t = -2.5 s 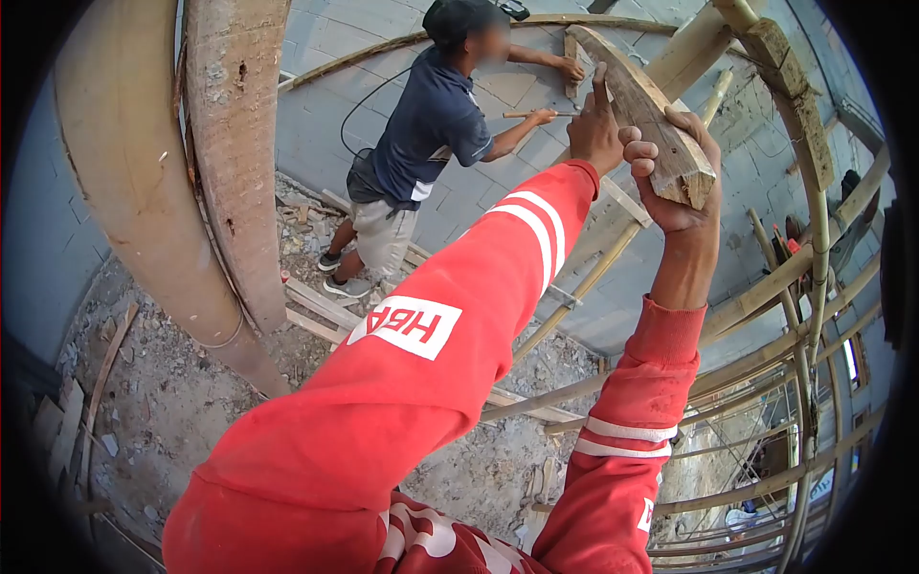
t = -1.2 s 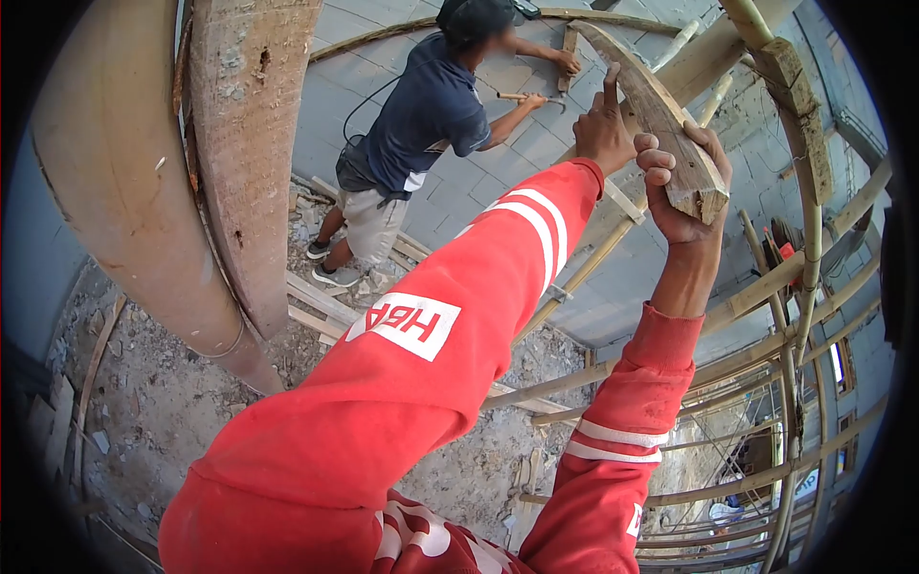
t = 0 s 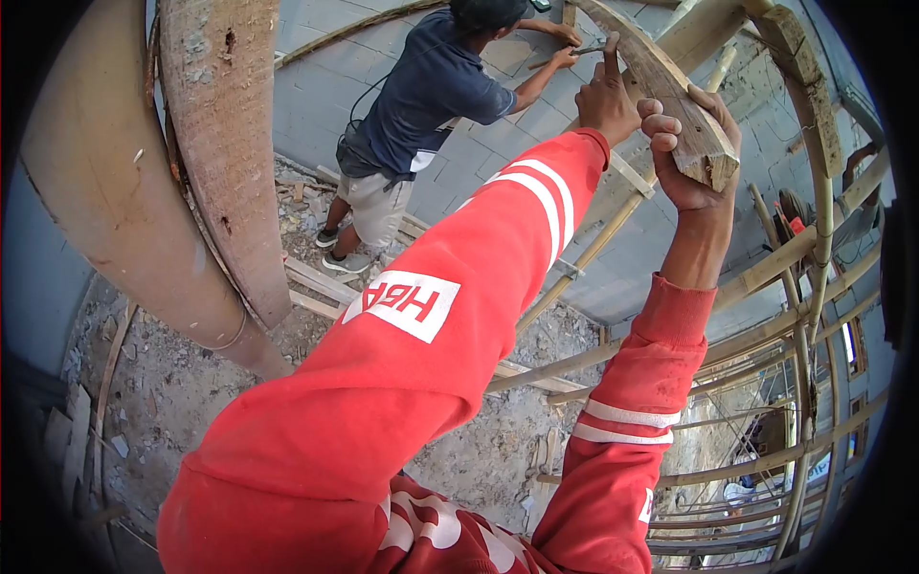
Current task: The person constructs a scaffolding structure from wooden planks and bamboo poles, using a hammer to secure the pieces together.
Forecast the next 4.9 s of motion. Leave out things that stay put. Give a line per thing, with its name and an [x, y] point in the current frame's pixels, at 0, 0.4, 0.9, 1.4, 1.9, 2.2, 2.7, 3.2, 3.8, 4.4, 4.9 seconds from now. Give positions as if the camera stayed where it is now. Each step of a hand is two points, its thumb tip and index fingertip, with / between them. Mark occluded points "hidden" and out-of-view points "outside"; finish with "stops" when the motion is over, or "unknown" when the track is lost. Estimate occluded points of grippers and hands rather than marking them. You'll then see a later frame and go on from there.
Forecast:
long wooden beam: [666, 86] [659, 71] [615, 27] [657, 70] [659, 75] [658, 74] [661, 74] [664, 78] stops
left hand: [653, 116]/[609, 42] [636, 118]/[600, 36] [664, 99]/[642, 50] [643, 115]/[597, 26] [642, 113]/[600, 27] [637, 113]/[603, 31] [653, 120]/[604, 32] [644, 111]/[609, 33] [642, 115]/[616, 37] [642, 117]/[614, 39] [653, 130]/[613, 38]
right hand: [700, 91]/[646, 78] [709, 104]/[666, 94] [718, 96]/[658, 74] [699, 85]/[649, 78] [696, 86]/[645, 77] [696, 90]/[646, 80] [701, 93]/[653, 84] [706, 95]/[657, 85] [709, 103]/[661, 89] stops

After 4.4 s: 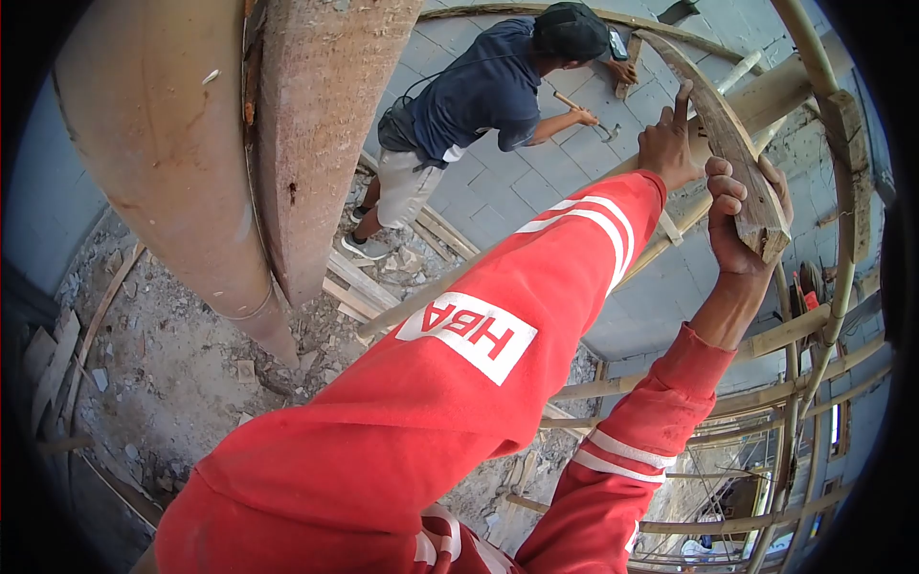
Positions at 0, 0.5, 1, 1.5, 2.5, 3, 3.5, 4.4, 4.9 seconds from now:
left hand: [692, 160]/[681, 78] [700, 174]/[679, 77] [696, 163]/[682, 80] [700, 176]/[679, 80] [696, 165]/[681, 81] [695, 167]/[682, 84] [703, 180]/[680, 83] [700, 168]/[681, 83] [698, 171]/[682, 85]

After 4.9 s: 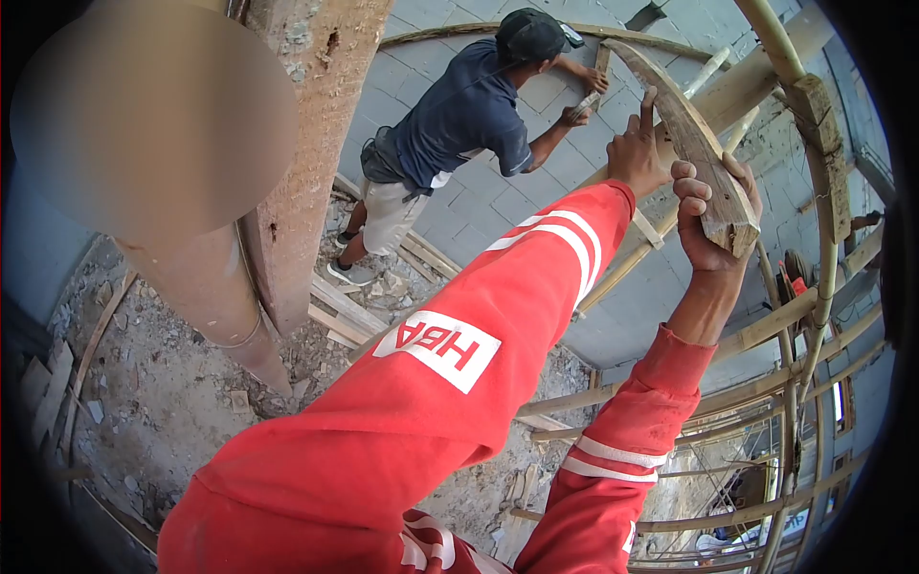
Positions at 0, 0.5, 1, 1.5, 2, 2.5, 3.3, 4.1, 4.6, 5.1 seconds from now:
long wooden beam: [689, 132] [690, 134] [692, 133] [690, 132] [689, 134] [688, 139] [699, 144] [731, 178] [753, 209] [743, 193]
left hand: [668, 168]/[645, 86] [673, 170]/[645, 84] [662, 163]/[645, 83] [660, 162]/[642, 82] [667, 168]/[642, 83] [662, 170]/[635, 95] [621, 308]/[653, 246] [766, 209]/[769, 191] [774, 189]/[768, 180] [765, 183]/[753, 164]
right hand: [731, 158]/[685, 136] [730, 157]/[683, 136] [730, 154]/[682, 134] [728, 155]/[681, 132] [730, 155]/[681, 133] [730, 155]/[682, 129] [728, 153]/[682, 133] [721, 188]/[690, 165] [602, 160]/[641, 173] [594, 159]/[620, 162]

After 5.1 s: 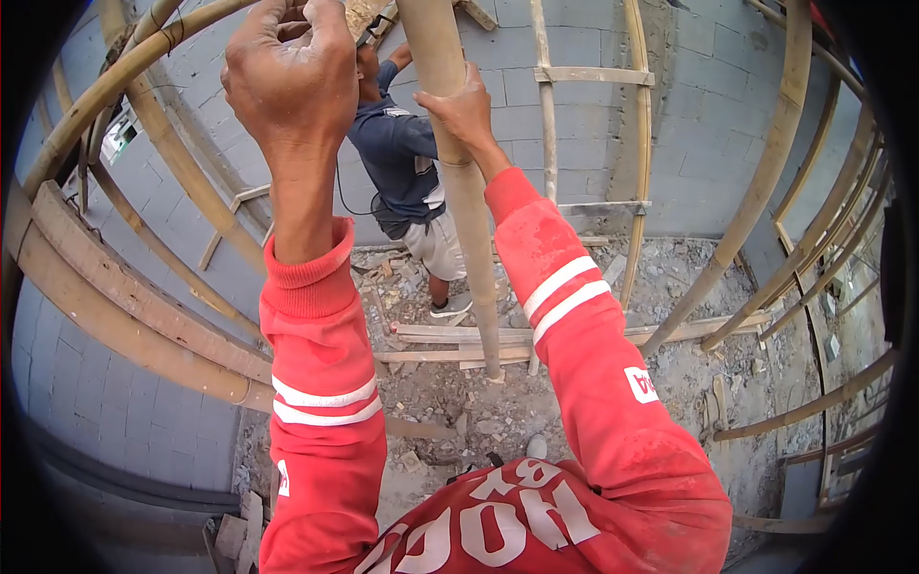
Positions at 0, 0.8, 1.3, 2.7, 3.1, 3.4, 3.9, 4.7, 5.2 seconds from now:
long wooden beam: [356, 14] hidden hidden [373, 5] [324, 16] [369, 8] [375, 2] stops
left hand: outside outside/[324, 7] outside/[333, 4] outside outside/[338, 3] outside/[346, 0] outside outside outside

